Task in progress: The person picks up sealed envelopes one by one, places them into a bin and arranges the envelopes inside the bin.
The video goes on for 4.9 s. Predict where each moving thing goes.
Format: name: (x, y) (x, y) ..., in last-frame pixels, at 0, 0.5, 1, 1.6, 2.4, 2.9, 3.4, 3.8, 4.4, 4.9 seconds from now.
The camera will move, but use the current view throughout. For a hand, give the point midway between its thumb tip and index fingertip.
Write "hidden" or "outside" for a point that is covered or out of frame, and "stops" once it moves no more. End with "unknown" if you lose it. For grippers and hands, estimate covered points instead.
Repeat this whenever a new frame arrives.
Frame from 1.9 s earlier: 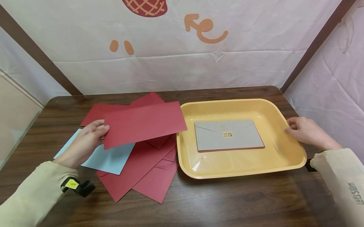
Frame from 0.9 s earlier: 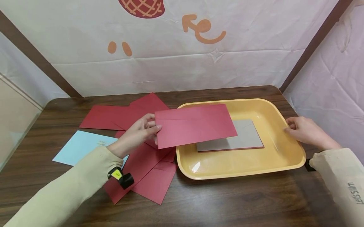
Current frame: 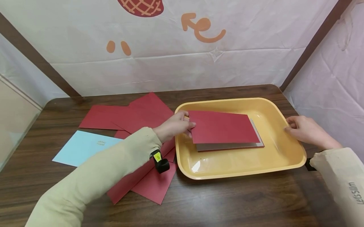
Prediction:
red envelope: (142, 122) (142, 122) (142, 122) (142, 122) (142, 122) (142, 122) (142, 122) (142, 122) (139, 126) (134, 130)
left hand: (186, 120) (195, 124) (186, 123) (186, 124) (188, 119) (162, 117) (141, 124) (132, 125) (138, 131) (138, 134)

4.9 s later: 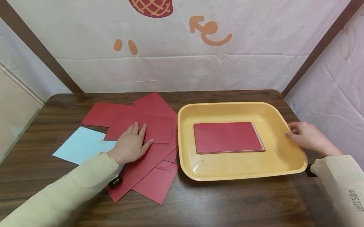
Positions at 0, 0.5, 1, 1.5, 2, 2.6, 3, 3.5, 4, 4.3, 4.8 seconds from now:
red envelope: (140, 129) (139, 130) (139, 130) (139, 131) (139, 130) (139, 130) (140, 127) (138, 121) (139, 118) (149, 122) (169, 128)
left hand: (141, 133) (140, 135) (122, 128) (115, 132) (113, 130) (108, 123) (104, 118) (102, 116) (101, 112) (110, 113) (129, 118)

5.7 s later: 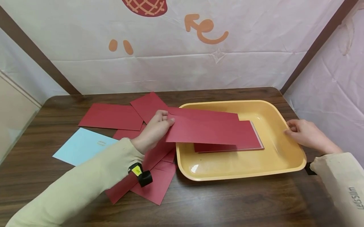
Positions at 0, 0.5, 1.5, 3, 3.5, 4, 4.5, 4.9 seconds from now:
red envelope: (202, 126) (221, 129) (226, 133) stops
left hand: (165, 116) (184, 119) (186, 121) (185, 120) (158, 123) (133, 134) (107, 138) (99, 149)

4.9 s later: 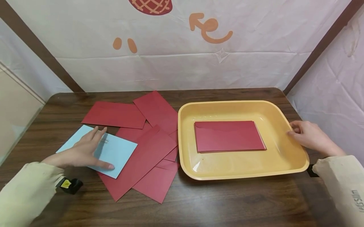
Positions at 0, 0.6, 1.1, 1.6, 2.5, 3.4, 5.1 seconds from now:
light blue envelope: (98, 151) (101, 150) (108, 149) (109, 148) (109, 148) (109, 147) hidden
left hand: (102, 146) (105, 149) (113, 148) (109, 143) (81, 148) (79, 145) unknown

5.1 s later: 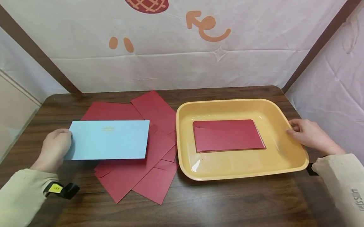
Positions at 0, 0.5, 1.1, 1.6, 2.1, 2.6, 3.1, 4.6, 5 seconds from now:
light blue envelope: hidden (122, 136) (146, 131) (169, 129) (195, 131) (213, 130) (228, 129) (228, 134) (228, 135)

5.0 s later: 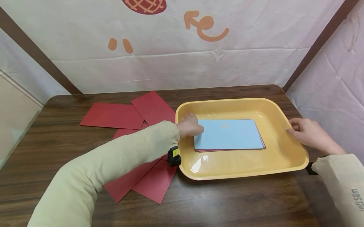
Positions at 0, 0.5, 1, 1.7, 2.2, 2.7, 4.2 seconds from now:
red envelope: (138, 169) (138, 169) (138, 169) (138, 169) (138, 169) (131, 162) (127, 155)
left hand: (189, 123) (187, 117) (159, 124) (123, 146) (99, 162) (102, 176) (95, 158)

